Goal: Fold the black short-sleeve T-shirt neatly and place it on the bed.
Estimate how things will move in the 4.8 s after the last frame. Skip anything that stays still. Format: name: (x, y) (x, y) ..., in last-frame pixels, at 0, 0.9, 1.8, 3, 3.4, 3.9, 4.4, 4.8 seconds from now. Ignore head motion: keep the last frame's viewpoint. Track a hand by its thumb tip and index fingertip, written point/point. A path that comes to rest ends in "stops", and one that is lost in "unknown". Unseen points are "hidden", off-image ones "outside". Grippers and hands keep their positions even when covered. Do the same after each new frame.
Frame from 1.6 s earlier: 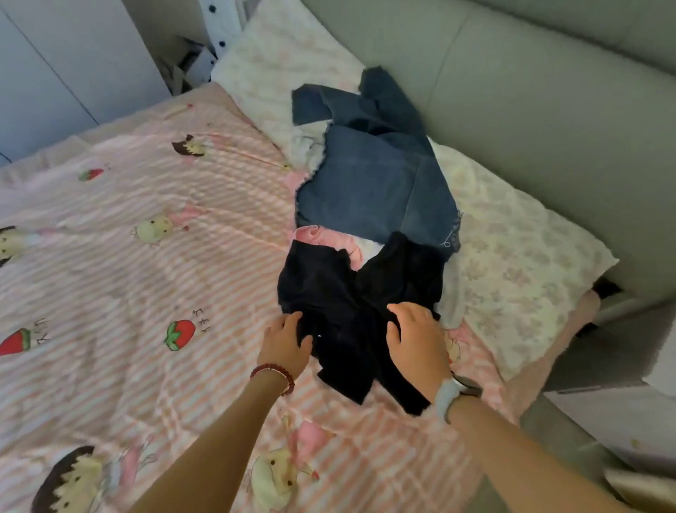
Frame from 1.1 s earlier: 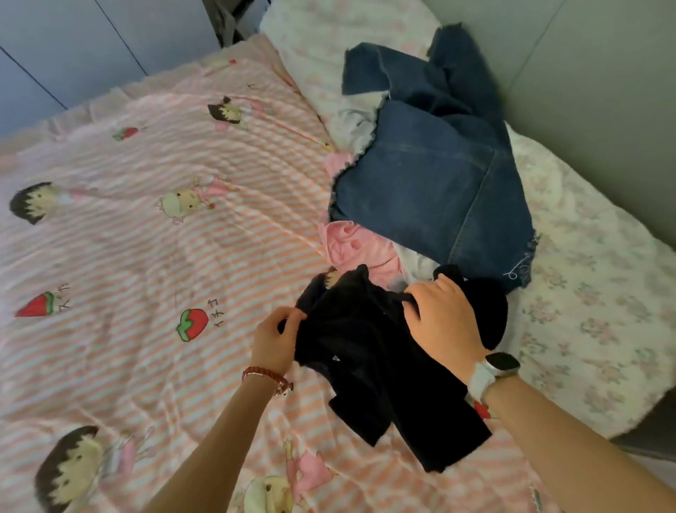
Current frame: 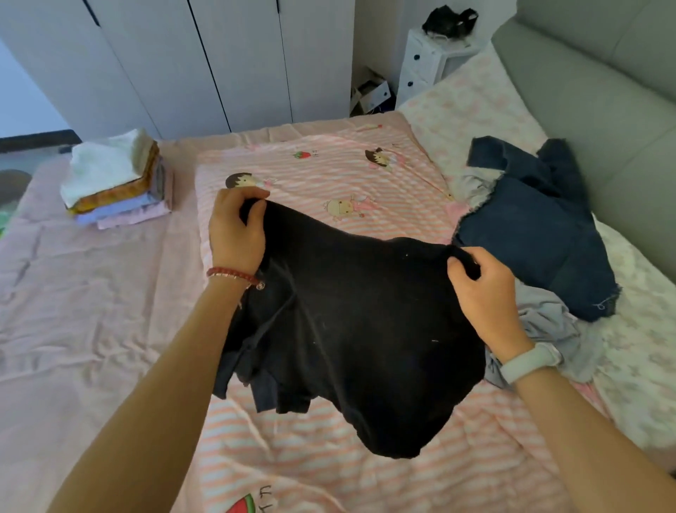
black short-sleeve T-shirt: (359, 323) (347, 360) (314, 225) (353, 360) (351, 361) (355, 365) (355, 367) (344, 363)
left hand: (256, 202)/(262, 189) (352, 410)/(355, 418) (230, 215)/(218, 205) (311, 465)/(295, 435) (338, 470)/(324, 430) (364, 353)/(346, 326) (374, 350)/(355, 321) (293, 344)/(281, 333)
right hand: (452, 255)/(447, 251) (420, 344)/(424, 348) (376, 172)/(374, 164) (444, 404)/(437, 379) (423, 417)/(410, 387) (408, 297)/(409, 305) (393, 291)/(389, 288) (354, 303)/(350, 295)

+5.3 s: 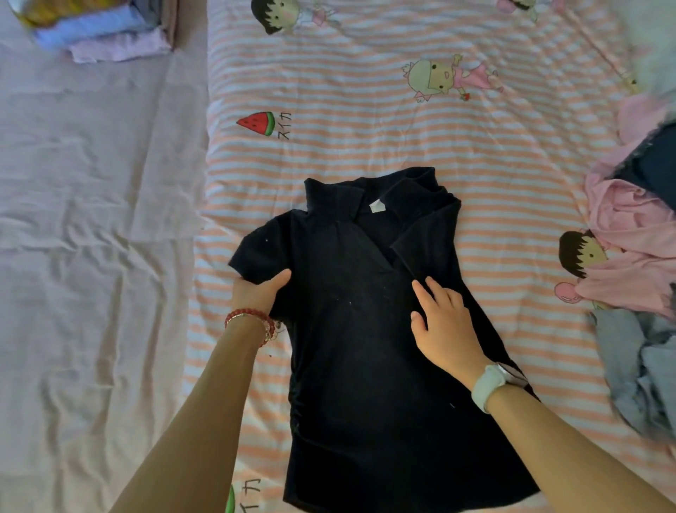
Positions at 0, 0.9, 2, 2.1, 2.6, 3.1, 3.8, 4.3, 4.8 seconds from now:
black short-sleeve T-shirt: (375, 344) (394, 338) (394, 308) (397, 314) (420, 410) (423, 429) (422, 415) (412, 419) (359, 437)
left hand: (287, 271)/(270, 275) (330, 240)/(316, 215) (332, 176)/(328, 180) (334, 182)/(327, 182) (356, 450)/(350, 434) (375, 484)/(369, 471) (380, 396)/(363, 353) (403, 426)/(403, 381) (306, 400)/(331, 401)
right hand: (413, 309)/(415, 275) (432, 243)/(429, 227) (413, 179)/(406, 173) (420, 178)/(418, 171) (504, 403)/(502, 391) (497, 468)/(476, 439) (502, 363)/(512, 348) (463, 388)/(465, 361) (353, 433)/(336, 392)

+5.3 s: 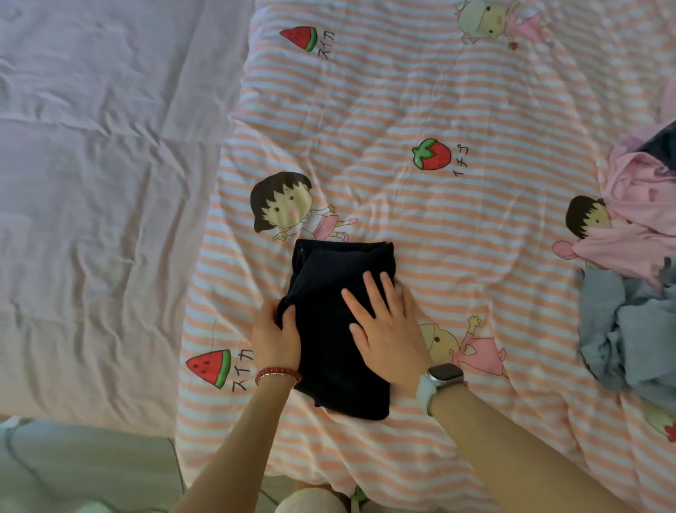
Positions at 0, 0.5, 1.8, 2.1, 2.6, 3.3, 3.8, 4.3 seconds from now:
black short-sleeve T-shirt: (338, 326) (344, 329) (350, 314) (352, 313) (310, 352) outside outside outside
left hand: (290, 303)/(291, 306) (321, 311)/(307, 289) (267, 291)/(267, 309) (287, 305)/(281, 321) (222, 350)/(219, 349) outside outside outside
right hand: (353, 322)/(346, 285) (316, 258)/(320, 253) (402, 277)/(407, 277) (407, 275)/(404, 274) (381, 321)/(387, 305) outside outside outside

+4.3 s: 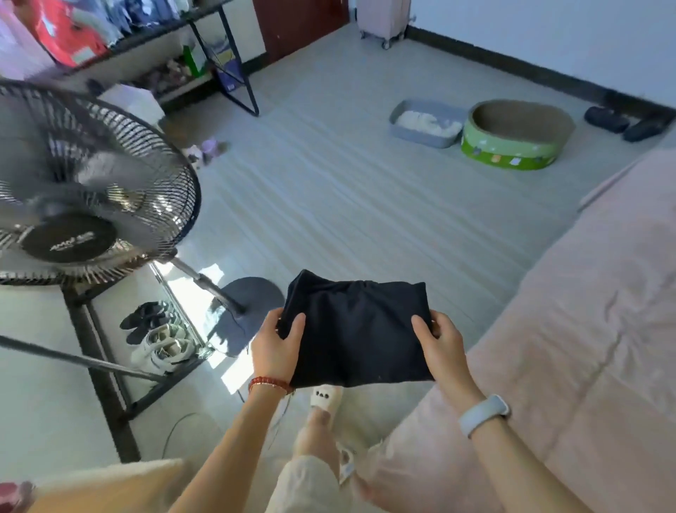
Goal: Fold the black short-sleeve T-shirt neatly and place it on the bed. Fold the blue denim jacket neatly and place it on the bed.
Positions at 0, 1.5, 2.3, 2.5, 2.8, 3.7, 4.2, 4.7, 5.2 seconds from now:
black short-sleeve T-shirt: (359, 331) outside outside outside outside stops
left hand: (297, 318)/(292, 318) outside outside outside outside outside (651, 247)/(661, 273) (453, 457)/(455, 502) outside
right hand: (413, 319)/(416, 316) outside outside outside outside outside (535, 232)/(530, 250) (343, 403)/(336, 428) outside

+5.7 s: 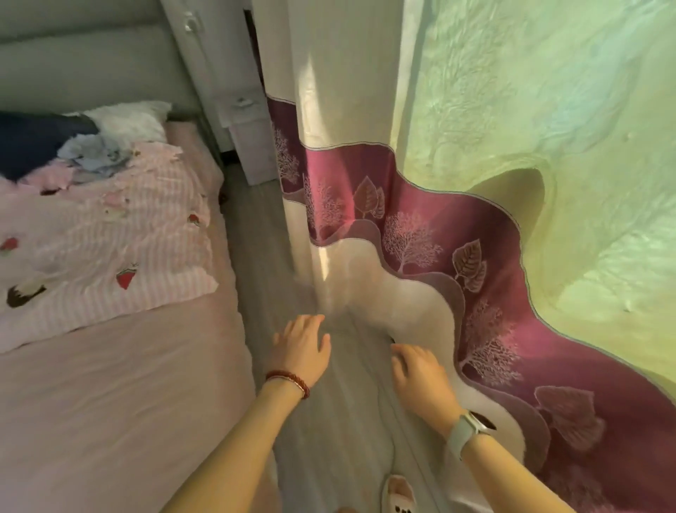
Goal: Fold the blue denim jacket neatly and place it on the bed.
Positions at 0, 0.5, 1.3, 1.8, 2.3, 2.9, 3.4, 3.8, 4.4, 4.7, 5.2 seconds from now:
blue denim jacket: (37, 140) (37, 140) (37, 140) (37, 140) (27, 135) (32, 122) (31, 109) (26, 88) outside outside outside
left hand: (322, 332)/(319, 313) (221, 260)/(213, 251) (112, 132)/(104, 132) (65, 116)/(59, 120) (49, 131)/(45, 132) (38, 119)/(29, 123) outside outside outside outside outside
right hand: (395, 360)/(395, 358) (288, 247)/(286, 249) (159, 115)/(162, 123) (107, 102)/(105, 106) (71, 112)/(73, 116) (58, 104)/(58, 109) (37, 74)/(32, 76) outside outside outside outside

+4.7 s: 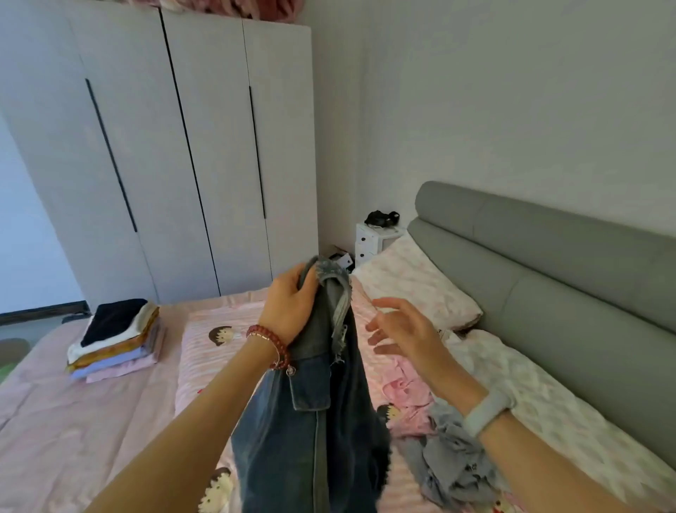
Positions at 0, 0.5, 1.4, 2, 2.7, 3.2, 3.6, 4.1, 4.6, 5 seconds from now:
blue denim jacket: (315, 407) (301, 428) (344, 433) (290, 451) (289, 456) (290, 454) (287, 462) (292, 455) (291, 458) (302, 454)
left hand: (317, 264)/(327, 274) (244, 245)/(261, 245) (236, 310)/(211, 318) (229, 450)/(213, 445) (200, 486)/(198, 497) (205, 499)/(197, 512) (201, 495)/(198, 510) (237, 500)/(204, 494) outside outside/(261, 512)
right hand: (376, 312)/(369, 301) (335, 354)/(331, 360) (369, 280)/(357, 278) (301, 442)/(298, 438) outside/(283, 502) (272, 491)/(274, 482) (277, 430)/(286, 429) (284, 408)/(297, 403) (296, 452)/(297, 431) (320, 469)/(319, 448)

